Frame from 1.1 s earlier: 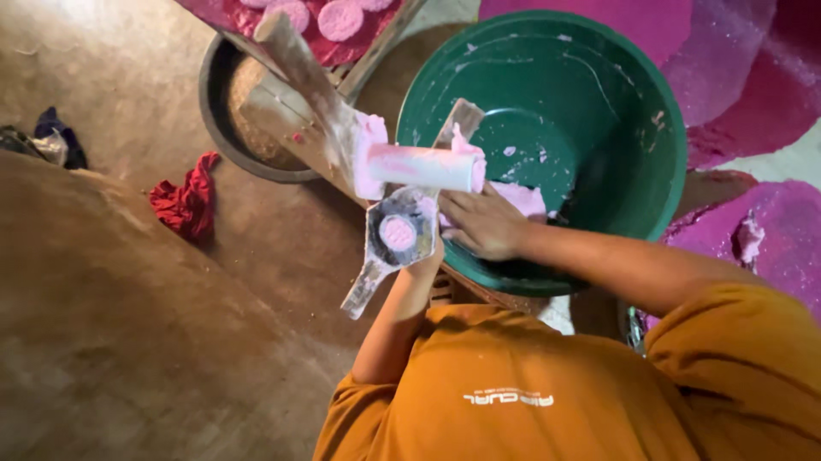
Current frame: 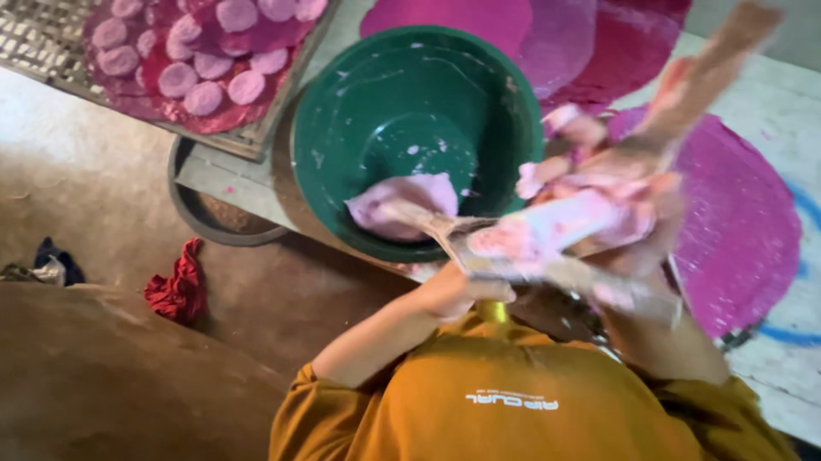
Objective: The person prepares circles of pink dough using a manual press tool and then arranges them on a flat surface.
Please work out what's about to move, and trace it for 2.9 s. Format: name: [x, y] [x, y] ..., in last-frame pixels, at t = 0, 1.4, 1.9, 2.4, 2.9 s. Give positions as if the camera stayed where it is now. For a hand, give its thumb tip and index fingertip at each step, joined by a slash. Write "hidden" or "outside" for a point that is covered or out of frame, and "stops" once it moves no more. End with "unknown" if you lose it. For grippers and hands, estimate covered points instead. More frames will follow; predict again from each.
wooden hand dough press: [571, 218] [370, 321] [657, 216] [706, 195] [680, 173]
thin dough scraper stick: hidden [510, 230] [361, 230] stops
left hand: [516, 295]/[524, 245] [465, 296]/[438, 269] [643, 260]/[640, 213] [610, 99]/[642, 102] [588, 97]/[613, 105]
right hand: [564, 160]/[549, 118] [599, 239]/[582, 217] [731, 282]/[729, 288] [791, 216]/[737, 248] [745, 203]/[721, 248]

